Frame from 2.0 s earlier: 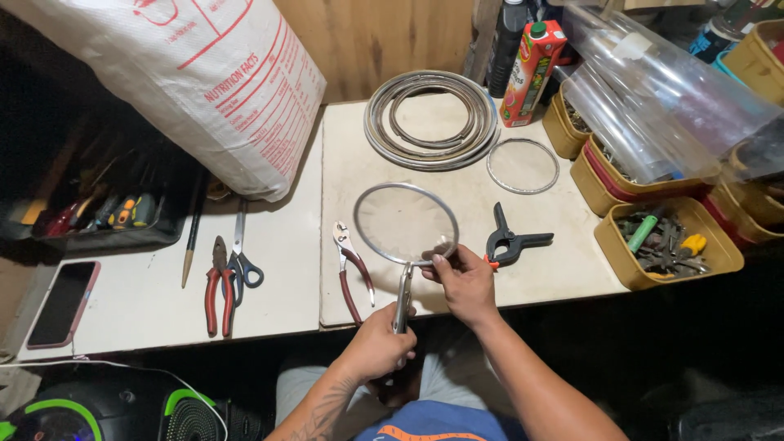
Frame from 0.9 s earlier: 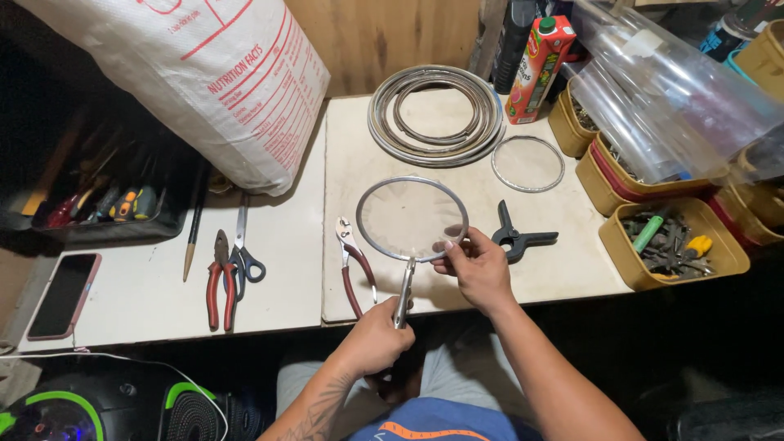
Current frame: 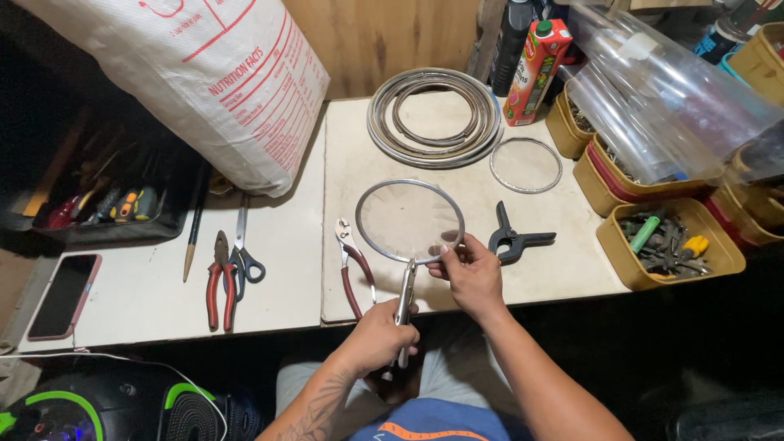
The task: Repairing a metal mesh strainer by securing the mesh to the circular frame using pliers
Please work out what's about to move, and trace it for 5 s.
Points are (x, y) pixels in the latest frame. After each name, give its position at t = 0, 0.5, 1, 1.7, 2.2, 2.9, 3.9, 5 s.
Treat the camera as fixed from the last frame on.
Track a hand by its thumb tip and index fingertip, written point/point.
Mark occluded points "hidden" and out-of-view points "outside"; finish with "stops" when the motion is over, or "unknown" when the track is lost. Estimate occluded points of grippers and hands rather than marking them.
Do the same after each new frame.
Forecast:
round metal-rimmed mesh strainer: (409, 222) (409, 223) (422, 218) (445, 223) (437, 269) stops
silver locking pliers: (405, 304) (404, 304) (399, 318) (300, 262) (295, 263) stops
left hand: (413, 336)/(418, 318) (406, 335)/(412, 325) (408, 333)/(416, 324) (315, 281)/(289, 250) (311, 286)/(295, 265) (383, 314)/(375, 273) (330, 303)/(281, 268) (340, 343)/(276, 308)
right hand: (443, 247)/(442, 238) (443, 249)/(441, 242) (448, 245)/(449, 236) (487, 256)/(479, 241) (480, 294)/(477, 278) (492, 298)/(492, 286) (432, 339)/(429, 292) (462, 303)/(459, 322)

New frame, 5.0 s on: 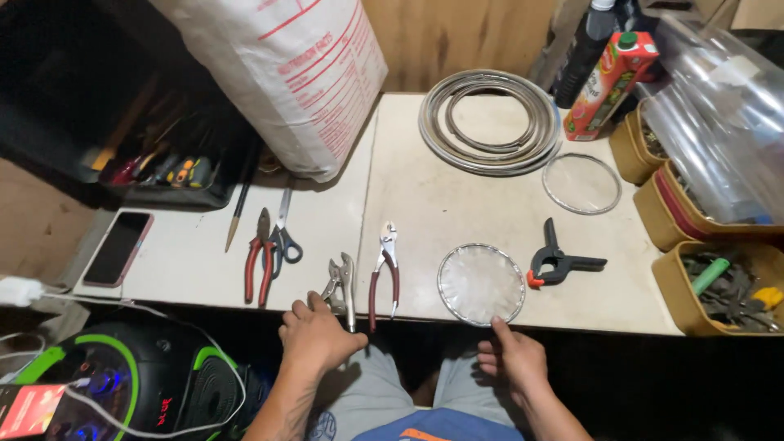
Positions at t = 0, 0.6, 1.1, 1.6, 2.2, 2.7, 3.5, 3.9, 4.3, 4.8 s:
round metal-rimmed mesh strainer: (481, 284) (481, 284) (481, 284) (494, 299) (500, 294) (511, 270) (512, 305) (509, 310) (478, 291) (452, 270)
silver locking pliers: (341, 289) (318, 340) (316, 333) (365, 335) (398, 348) (395, 358) (414, 370) (419, 377) (415, 364) (407, 345)
slip-joint pliers with dark red handles: (386, 266) (379, 260) (363, 240) stops
left hand: (367, 337)/(310, 292) (318, 353)/(336, 354) (332, 371)/(339, 346) (378, 384)/(377, 342) (410, 413)/(410, 357) (385, 430)/(407, 365) (382, 435)/(426, 369) (386, 433)/(428, 373) (408, 412)/(420, 370) (396, 386)/(413, 355)
right hand: (495, 318)/(488, 336) (370, 325)/(363, 294) (423, 312)/(427, 283) (504, 325)/(514, 319) (507, 324)/(504, 322) (563, 295)/(559, 274) (568, 265)/(541, 254) (560, 264)/(533, 257) (502, 284)/(507, 265) (471, 263)/(475, 235)

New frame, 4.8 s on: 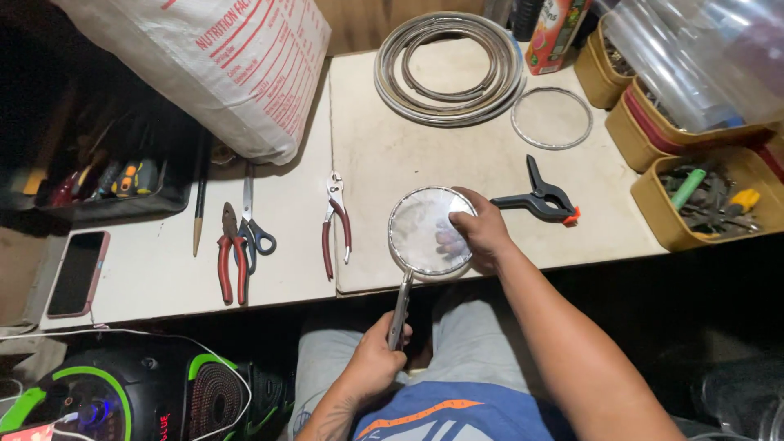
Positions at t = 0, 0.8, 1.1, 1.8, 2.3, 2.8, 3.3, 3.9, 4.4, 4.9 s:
round metal-rimmed mesh strainer: (432, 230) (430, 216) (432, 216) (433, 216) (433, 215) (435, 215) (435, 214) (438, 213) (443, 219) (447, 220)
silver locking pliers: (399, 314) (397, 288) (400, 292) (407, 291) (406, 290) (412, 290) (416, 288) stops
left hand: (396, 356)/(408, 322) (390, 329)/(400, 307) (397, 340)/(403, 317) (400, 335)/(410, 314) (400, 331)/(412, 315) (412, 327)/(416, 311) (412, 327)/(422, 315) (415, 324)/(425, 313) (416, 329)/(421, 317) (414, 328)/(427, 315)
right hand: (450, 220)/(450, 190) (451, 201)/(449, 179) (453, 202)/(454, 179) (454, 203)/(454, 182) (454, 205)/(457, 182) (456, 204)/(459, 182) (456, 202)/(463, 183) (460, 204)/(469, 185) (465, 205)/(468, 198) (469, 209)/(472, 205)

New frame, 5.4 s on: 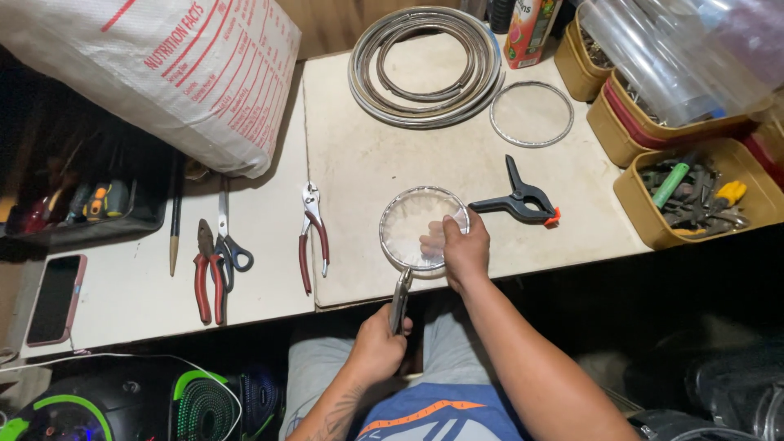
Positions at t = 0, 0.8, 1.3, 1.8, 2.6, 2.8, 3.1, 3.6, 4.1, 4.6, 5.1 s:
silver locking pliers: (399, 304) (404, 304) (405, 304) (408, 302) (397, 299) (398, 298) (400, 298) (405, 297) (407, 298) (392, 351) (411, 363)
left hand: (392, 340)/(407, 324) (397, 338)/(411, 324) (407, 332)/(410, 322) (412, 323)/(413, 314) (397, 328)/(405, 315) (402, 319)/(405, 310) (403, 328)/(407, 315) (405, 317)/(412, 310) (410, 319)/(415, 311) (401, 359)/(413, 342) (410, 422)/(430, 377)
right hand: (447, 217)/(452, 210) (448, 218)/(456, 211) (447, 222)/(454, 216) (448, 226)/(455, 222) (433, 231)/(432, 232) (434, 234)/(433, 232) (437, 234)/(437, 233) (435, 235)/(436, 232) (435, 236)/(435, 232) (442, 231)/(439, 230) (444, 238)/(439, 233)

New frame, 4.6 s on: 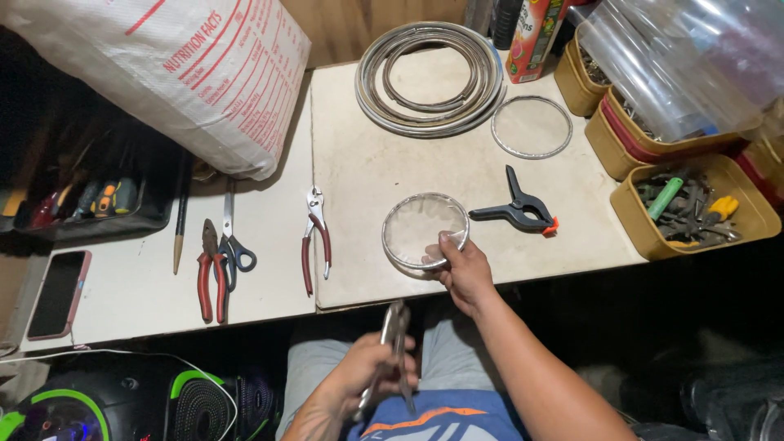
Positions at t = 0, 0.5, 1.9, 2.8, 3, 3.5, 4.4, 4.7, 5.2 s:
silver locking pliers: (391, 353) (410, 365) (402, 315) (400, 311) (403, 311) (406, 309) (400, 308) (400, 310) (406, 308)
left hand: (400, 361)/(412, 345) (407, 423)/(428, 379) (404, 358)/(411, 334) (405, 353)/(411, 327) (408, 355)/(416, 328) (410, 351)/(417, 325) (400, 352)/(408, 326) (400, 353)/(411, 323) (406, 349)/(416, 324)
right hand: (443, 237)/(440, 235) (445, 243)/(439, 238) (438, 256)/(437, 245) (432, 255)/(432, 247) (431, 257)/(434, 254) (427, 257)/(432, 256) (439, 247)/(437, 247) stops

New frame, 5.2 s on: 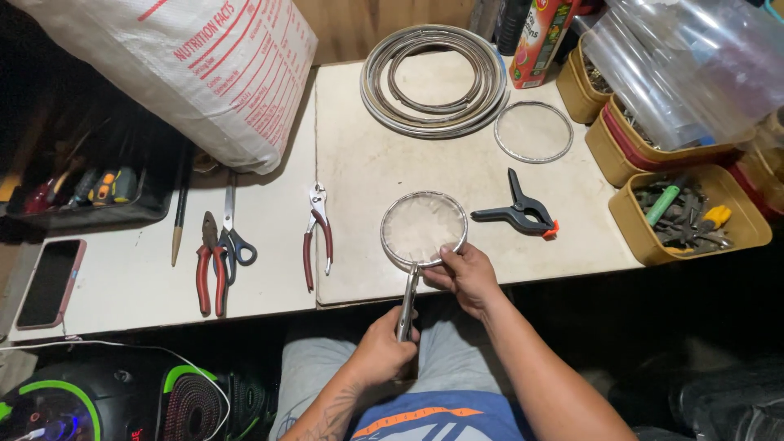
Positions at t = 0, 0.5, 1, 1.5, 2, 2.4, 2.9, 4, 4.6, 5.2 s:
left hand: (407, 346)/(417, 322) (404, 344)/(413, 315) (410, 338)/(416, 318) stops

